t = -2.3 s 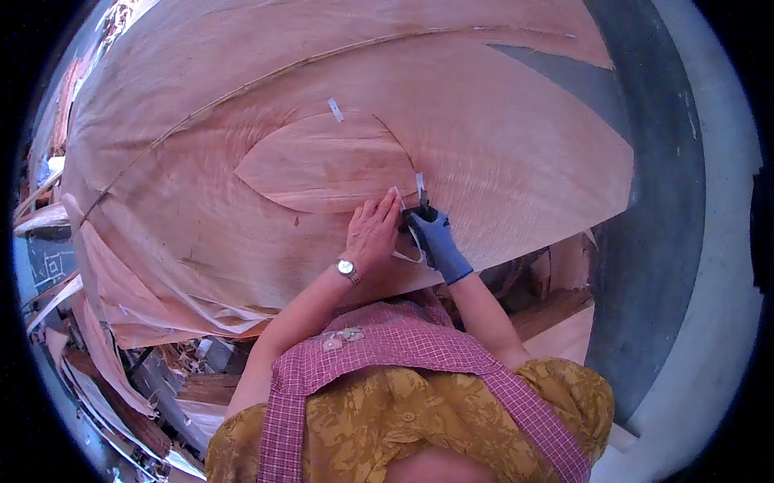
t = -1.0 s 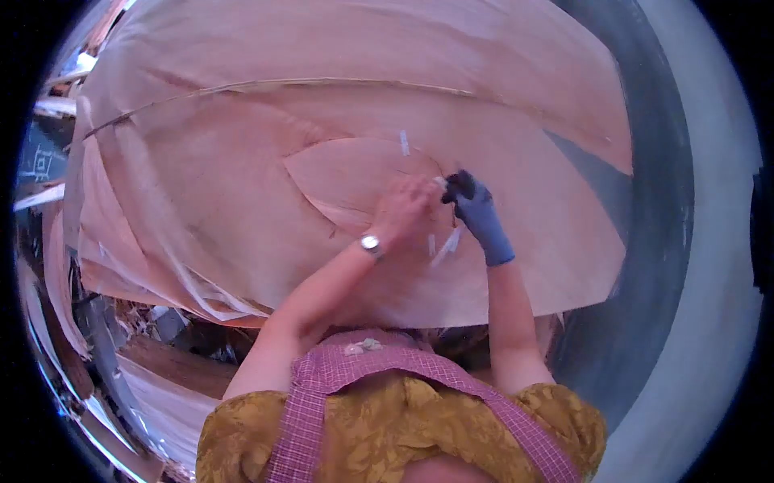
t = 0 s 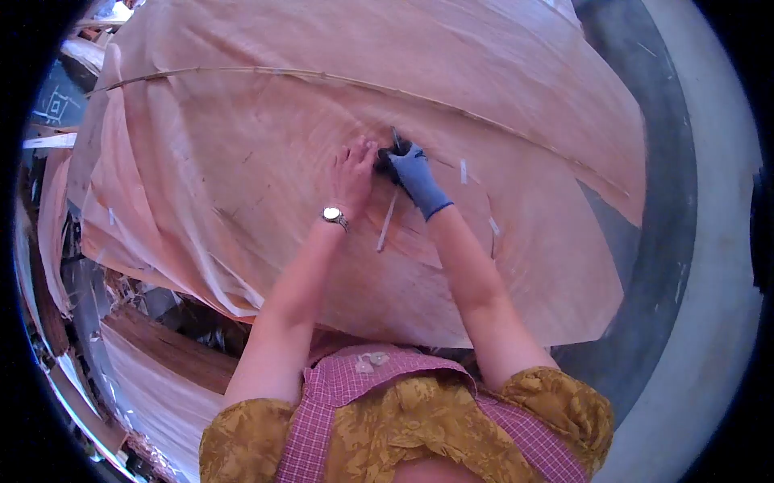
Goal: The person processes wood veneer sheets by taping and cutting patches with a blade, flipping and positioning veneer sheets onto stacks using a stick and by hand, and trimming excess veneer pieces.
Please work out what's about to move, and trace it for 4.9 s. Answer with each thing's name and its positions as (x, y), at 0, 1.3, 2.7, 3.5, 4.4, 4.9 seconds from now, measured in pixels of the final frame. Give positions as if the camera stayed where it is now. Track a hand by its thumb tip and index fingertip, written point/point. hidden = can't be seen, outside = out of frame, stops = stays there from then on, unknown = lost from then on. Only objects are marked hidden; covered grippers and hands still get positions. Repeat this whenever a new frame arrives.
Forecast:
black tape dispenser with blade: (392, 158) (408, 175) (365, 162) (383, 210) (377, 218) (380, 209)
left hand: (368, 162)/(374, 143) (382, 210)/(373, 173) (351, 193)/(348, 169) (346, 230)/(334, 203) (370, 250)/(354, 216) (371, 249)/(353, 214)
right hand: (383, 152)/(392, 153) (397, 166)/(394, 165) (355, 163)/(372, 149) (375, 220)/(377, 218) (371, 223)/(373, 225) (371, 220)/(377, 218)

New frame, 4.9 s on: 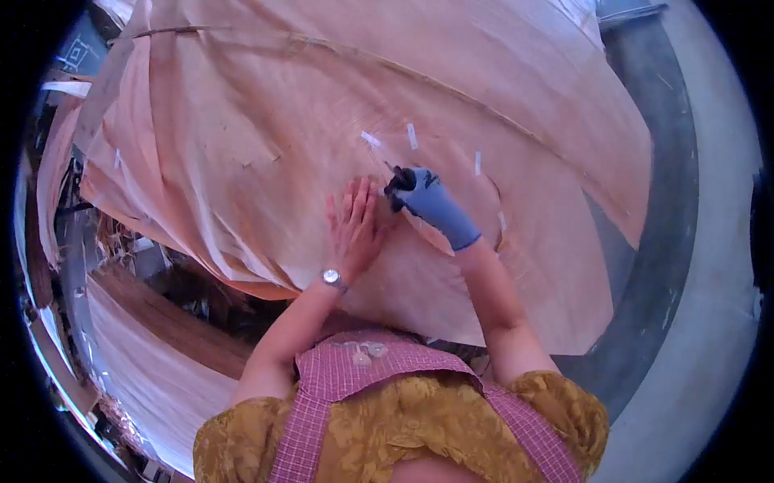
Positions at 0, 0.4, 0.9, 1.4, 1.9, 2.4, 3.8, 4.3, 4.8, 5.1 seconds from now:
black tape dispenser with blade: (399, 184) (401, 183) (434, 218) (445, 263) (485, 258) (527, 250) (78, 209) (73, 127) (46, 119) (49, 111)
left hand: (383, 223)/(372, 184) (390, 226)/(378, 187) (399, 223)/(402, 191) (414, 274)/(429, 243) (425, 268)/(441, 248) (440, 273)/(456, 247) (70, 244)/(73, 248) (61, 190)/(62, 189) (78, 57)/(80, 54) (101, 50)/(110, 40)
right hand: (389, 193)/(394, 192) (389, 190)/(399, 183) (429, 217)/(432, 211) (442, 253)/(436, 251) (478, 257)/(484, 252) (513, 248)/(524, 248) (76, 218)/(79, 210) (71, 133)/(73, 126) unknown

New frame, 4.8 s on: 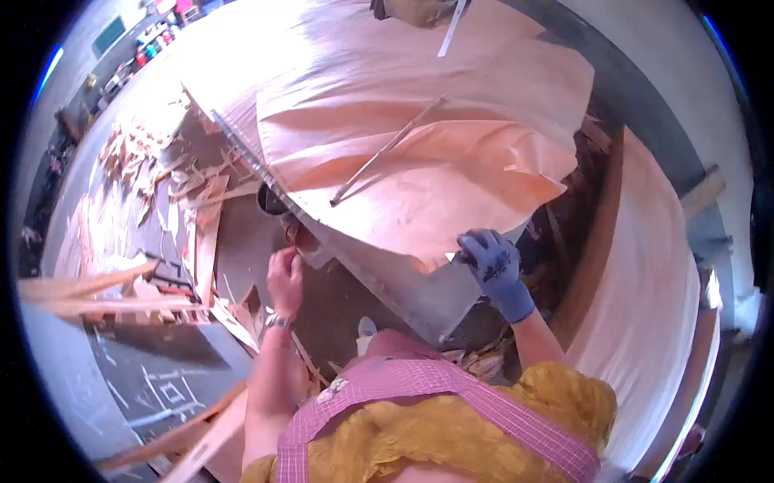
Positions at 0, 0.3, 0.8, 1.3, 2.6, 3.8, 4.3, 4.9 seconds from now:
large pink veneer sheet: (441, 127) (441, 127) (441, 127) (453, 165) (361, 125) (380, 84) (407, 111) (543, 248)
long thin bamboo stick: (405, 130) (405, 130) (409, 125) (450, 155) (204, 148) (373, 186) (449, 158) (578, 284)
black tape dispenser with blade: (467, 252) (439, 265) (414, 316) (473, 414) hidden (232, 301) (308, 257) (452, 447)
left hand: (296, 258)/(293, 254) (352, 195)/(340, 186) (337, 170)/(335, 171) (379, 258)/(376, 260) (283, 125)/(285, 108) (261, 55)/(264, 54) (264, 87)/(263, 91) (341, 209)/(338, 207)
right hand: (466, 255)/(462, 239) (442, 270)/(437, 247) (411, 315)/(419, 296) (472, 408)/(480, 402) (240, 252)/(250, 251) (243, 276)/(259, 279) (301, 246)/(321, 256) (458, 438)/(450, 434)

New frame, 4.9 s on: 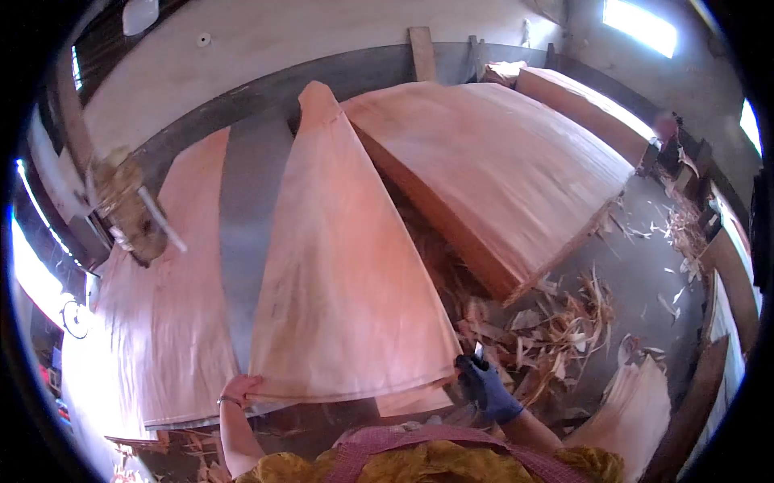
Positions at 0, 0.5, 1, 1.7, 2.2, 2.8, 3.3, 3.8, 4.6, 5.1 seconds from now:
large pink veneer sheet: (339, 248) (459, 157) (498, 142) (517, 142) (511, 150) (521, 164) (527, 185) (523, 190) (535, 190) (542, 182)
long thin bamboo stick: (393, 223) (503, 135) (530, 115) (537, 126) (529, 137) (538, 152) (537, 157) (532, 161) (545, 162) (553, 151)
black tape dispenser with blade: (474, 366) (576, 214) (588, 167) (587, 180) (579, 193) (585, 211) (583, 221) (585, 226) (588, 211) (594, 189)
left hand: (259, 378)/(259, 379) (420, 268)/(422, 273) (502, 250)/(510, 261) (520, 235)/(523, 236) (516, 246)/(512, 249) (534, 256)/(534, 259) (538, 254)/(539, 255) (533, 264)/(533, 267) (538, 256)/(541, 259) (537, 255)/(539, 258)
right hand: (465, 360)/(460, 365) (568, 207)/(566, 211) (581, 161)/(581, 165) (580, 175)/(583, 179) (576, 192)/(579, 196) (580, 208)/(584, 211) (577, 217)/(580, 220) (578, 223)/(581, 225) (580, 208)/(585, 209) (587, 186)/(592, 187)

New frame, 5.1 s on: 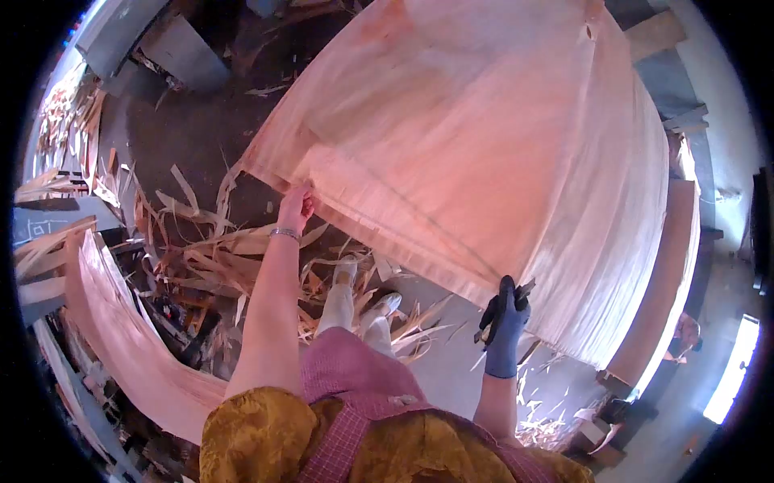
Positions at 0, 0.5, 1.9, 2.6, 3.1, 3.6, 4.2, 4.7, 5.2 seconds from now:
large pink veneer sheet: (472, 133) (470, 140) (457, 137) (461, 148) (456, 141) (456, 134) (502, 117) (544, 117) (567, 157)
long thin bamboo stick: (571, 139) (576, 154) (540, 150) (539, 156) (540, 152) (542, 154) (550, 158) (562, 156) (582, 201)
black tape dispenser with blade: (501, 305) (501, 330) (453, 292) (452, 294) (450, 290) (450, 294) (425, 304) (446, 313) (483, 345)
left hand: (308, 181)/(304, 188) (301, 182)/(304, 187) (299, 188)/(297, 195) (294, 186)/(298, 191) (292, 187)/(299, 192) (290, 185)/(295, 191) (340, 215)/(325, 201) (369, 229)/(369, 198) (374, 227)/(377, 203)
right hand: (507, 280)/(506, 296) (508, 302)/(505, 314) (458, 272)/(455, 285) (454, 275)/(449, 281) (450, 275)/(444, 278) (449, 280)/(445, 284) (422, 298)/(426, 299) (444, 304)/(443, 305) (483, 337)/(480, 341)

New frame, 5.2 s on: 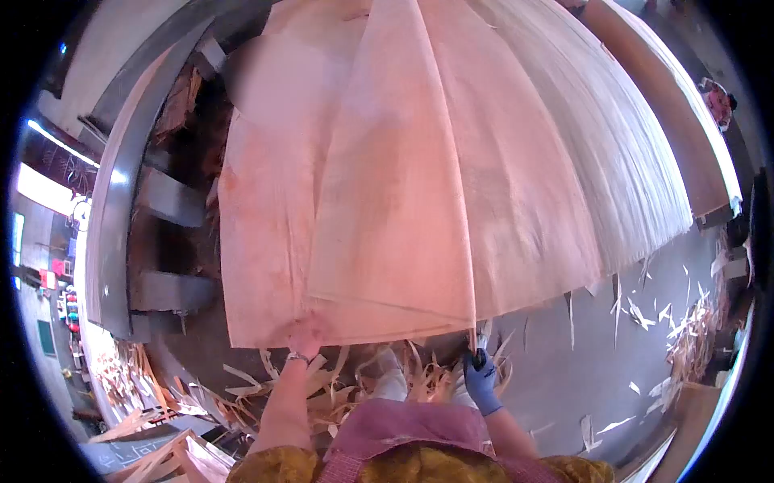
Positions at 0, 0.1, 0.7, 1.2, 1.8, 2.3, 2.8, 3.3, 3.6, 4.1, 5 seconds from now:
large pink veneer sheet: (381, 157) (389, 158) (403, 171) (413, 168) (413, 168) (413, 168) (413, 168) (413, 168) (413, 168) (413, 168) (487, 197)
long thin bamboo stick: (456, 157) (478, 166) (576, 200) (498, 183) (362, 211) (456, 201) (499, 204) (358, 210) (373, 202) (416, 192) (361, 166)
black tape dispenser with blade: (476, 361) (492, 357) (587, 334) (535, 369) (498, 394) (512, 398) (505, 401) (485, 397) (484, 384) (535, 311) (580, 285)
left hand: (320, 333)/(311, 316) (323, 332)/(318, 325) (323, 326)/(318, 320) (507, 285)/(496, 282) (440, 302)/(442, 313) (495, 289)/(488, 291) (509, 290)/(499, 291) (430, 302)/(432, 313) (426, 283)/(423, 291) (437, 279)/(433, 284) (369, 298)/(342, 297)
right hand: (469, 355)/(471, 360) (484, 350)/(487, 358) (583, 326)/(585, 334) (529, 363)/(533, 364) (490, 394)/(498, 392) (506, 394)/(512, 397) (500, 396)/(504, 398) (477, 394)/(484, 389) (476, 383)/(483, 378) (531, 310)/(540, 304) (582, 272)/(579, 274)

